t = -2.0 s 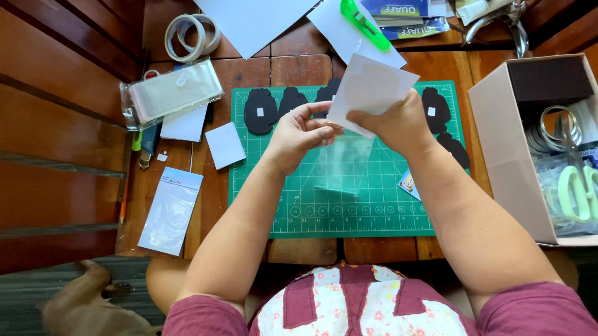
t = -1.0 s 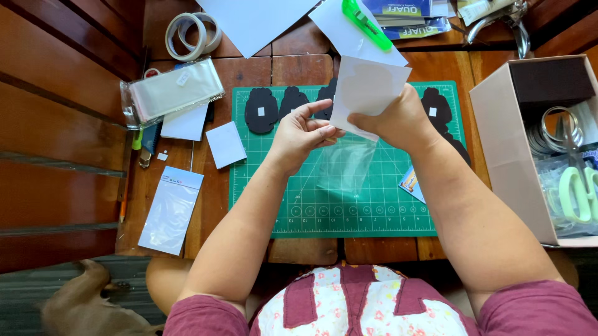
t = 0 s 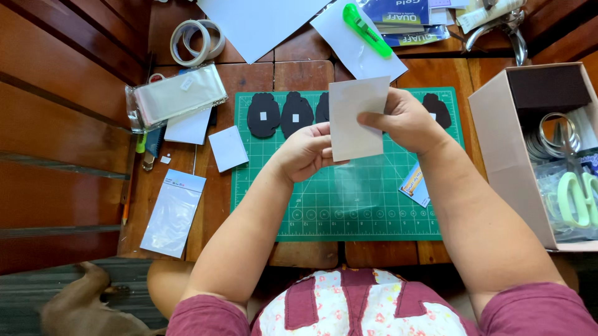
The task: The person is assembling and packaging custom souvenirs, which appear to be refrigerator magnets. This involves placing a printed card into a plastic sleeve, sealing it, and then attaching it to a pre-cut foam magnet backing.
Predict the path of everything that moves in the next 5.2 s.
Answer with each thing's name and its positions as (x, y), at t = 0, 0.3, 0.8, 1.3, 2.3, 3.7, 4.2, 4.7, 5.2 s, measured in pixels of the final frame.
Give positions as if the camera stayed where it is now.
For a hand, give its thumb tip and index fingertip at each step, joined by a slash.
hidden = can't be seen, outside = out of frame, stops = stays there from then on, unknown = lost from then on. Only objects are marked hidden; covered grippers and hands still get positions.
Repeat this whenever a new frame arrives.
white-backed printed photo card: (357, 119) (356, 119) (352, 124) (347, 122) (351, 116) (346, 142) (348, 153) (346, 160) (342, 161)
clear plastic sleeve: (353, 182) (348, 182) (346, 185) (343, 185) (348, 172) (347, 160) (349, 163) (346, 163) (342, 159)
left hand: (341, 139)/(347, 132) (342, 138)/(342, 130) (342, 132)/(346, 133) (340, 130)/(351, 133) (342, 122)/(359, 117) (338, 110)/(350, 105) (339, 113)/(352, 105) (338, 113)/(350, 102) (329, 114)/(341, 103)
right hand: (356, 119)/(354, 106) (362, 109)/(354, 106) (356, 124)/(354, 107) (352, 111)/(347, 87) (359, 96)/(349, 76) (346, 111)/(344, 102) (348, 116)/(346, 112) (348, 125)/(347, 121) (348, 131)/(344, 127)

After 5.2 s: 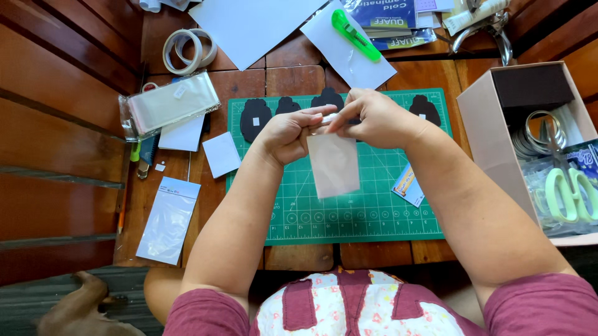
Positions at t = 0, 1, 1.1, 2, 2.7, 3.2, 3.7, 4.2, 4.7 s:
white-backed printed photo card: (334, 164) (337, 155) (337, 154) (339, 162) (334, 160) (333, 161) (330, 156) (325, 158) (330, 148)
clear plastic sleeve: (334, 162) (337, 151) (337, 150) (339, 160) (334, 160) (333, 161) (330, 156) (324, 157) (330, 148)
thin clear adhesive liner strip: hidden hidden hidden hidden hidden hidden hidden (303, 101) (187, 141)
left hand: (319, 119)/(331, 107) (336, 128)/(335, 127) (336, 126)/(335, 126) (330, 124)/(336, 113) (332, 123)/(337, 109) (330, 125)/(337, 113) (319, 119)/(322, 105) (307, 126)/(311, 110) (317, 136)/(321, 119)
right hand: (338, 135)/(333, 131) (344, 130)/(346, 118) (345, 128)/(347, 117) (330, 114)/(331, 107) (327, 105)/(330, 103) (325, 106)/(330, 106) (316, 98)/(312, 98) (310, 72)/(310, 77) (193, 138)/(184, 134)

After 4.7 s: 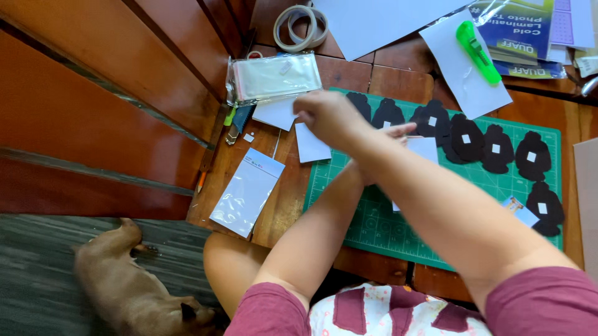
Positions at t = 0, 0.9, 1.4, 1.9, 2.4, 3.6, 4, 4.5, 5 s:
white-backed printed photo card: (420, 159) (419, 164) (420, 168) (419, 167) (415, 175) (411, 174) (412, 175) (412, 175) (428, 169)
clear plastic sleeve: (420, 159) (419, 164) (420, 168) (419, 167) (415, 174) (411, 172) (412, 173) (412, 173) (429, 167)
thin clear adhesive liner strip: (295, 117) (258, 116) (239, 134) (248, 122) hidden (473, 102) (478, 105) (484, 98) (504, 100)
left hand: (410, 143)/(418, 127) (406, 139)/(413, 122) (408, 139)/(415, 121) (406, 139)/(413, 122) (406, 139)/(416, 126) (400, 142)/(407, 124) (401, 142)/(407, 125) (402, 142)/(409, 125) (426, 133)/(434, 114)
right hand: (301, 114)/(295, 109) (278, 123)/(255, 105) (245, 132)/(250, 131) (247, 126)/(243, 118) (458, 43)/(454, 38) (471, 96)/(466, 95) (469, 103)/(467, 100) (503, 92)/(480, 74) (446, 141)/(443, 120)

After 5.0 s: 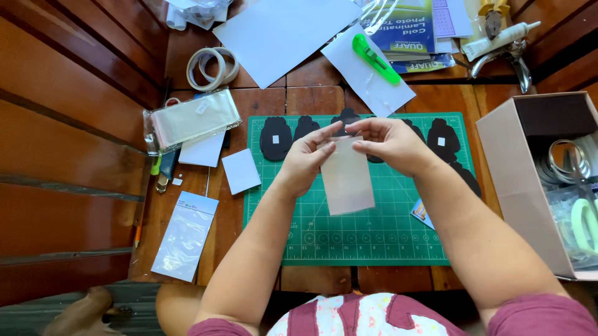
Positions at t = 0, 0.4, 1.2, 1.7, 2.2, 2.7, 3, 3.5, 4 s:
white-backed printed photo card: (347, 177) (353, 185) (355, 191) (358, 192) (357, 184) (357, 151) (347, 129) (351, 130) (430, 145)
clear plastic sleeve: (347, 175) (353, 179) (355, 190) (358, 192) (357, 184) (357, 151) (347, 129) (351, 130) (430, 145)
left hand: (336, 144)/(340, 124) (336, 152)/(343, 137) (335, 153)/(346, 143) (329, 157)/(341, 155) (349, 152)/(335, 157) (330, 143)/(315, 119) (322, 132)/(298, 126) (332, 142)/(307, 134) (311, 147)/(295, 136)
right hand: (353, 148)/(347, 130) (370, 152)/(366, 134) (373, 153)/(367, 143) (381, 155)/(375, 151) (366, 155)/(373, 152) (398, 127)/(376, 106) (381, 134)/(387, 134) (389, 124)/(393, 122) (456, 105)/(456, 107)

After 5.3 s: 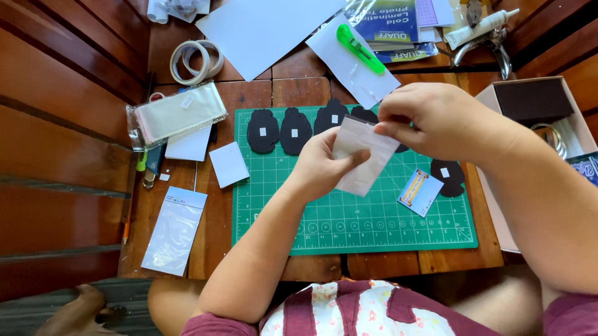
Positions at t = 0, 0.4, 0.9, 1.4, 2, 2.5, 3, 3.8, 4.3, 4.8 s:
white-backed printed photo card: (363, 156) (359, 176) (347, 190) (358, 154) (360, 132) (386, 138) (349, 160) (337, 186) (352, 186) (362, 181)
clear plastic sleeve: (363, 156) (359, 176) (347, 190) (358, 154) (360, 132) (386, 138) (349, 160) (337, 186) (352, 186) (362, 181)
small white notepad: (229, 164) (229, 164) (229, 164) (229, 164) (229, 164) (233, 159) (231, 159) (320, 175) (329, 176) (342, 179)
small blue card with orange banner: (420, 192) (420, 192) (420, 192) (420, 192) (420, 192) (420, 192) (420, 192) (420, 192) (424, 191) (444, 186)
left hand: (368, 153)/(365, 142) (361, 177)/(363, 164) (357, 187)/(355, 175) (317, 154)/(323, 136) (269, 153)/(250, 137) (246, 164)/(223, 154) (240, 164)/(217, 153) (333, 194)/(323, 171) (350, 199)/(337, 161) (338, 206)/(336, 163)
right hand: (378, 131)/(391, 129) (378, 157)/(389, 158) (374, 169)/(385, 175) (390, 173)/(401, 180) (394, 152)/(406, 159) (394, 133)/(404, 138) (352, 147)/(357, 145) (368, 183)/(369, 180) (427, 195)/(433, 178) (417, 204)/(428, 172)

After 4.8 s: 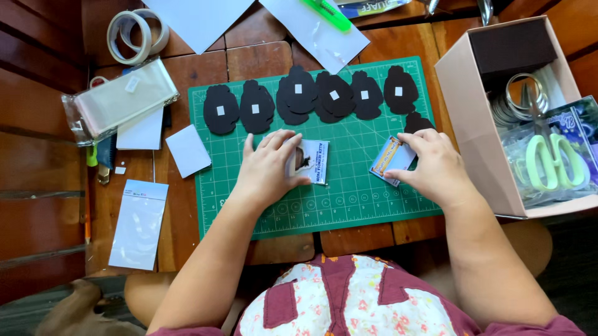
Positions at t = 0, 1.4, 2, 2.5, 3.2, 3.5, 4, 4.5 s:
white-backed printed photo card: (306, 161) (264, 165) stops
clear plastic sleeve: (306, 161) (264, 165) stops
small white notepad: (287, 161) (242, 176) stops
small blue card with orange banner: (392, 161) (329, 154) (280, 142) (271, 135) (283, 141) (283, 144) (287, 137) (284, 137)
left hand: (306, 184)/(300, 138) (341, 144)/(343, 141) (324, 107)/(322, 102) (317, 99)/(322, 98) (327, 99)/(325, 99) stops
right hand: (389, 174)/(400, 138) (355, 137)/(352, 108) (320, 106)/(324, 98) (320, 102)/(327, 91) (329, 101)/(331, 90) stops

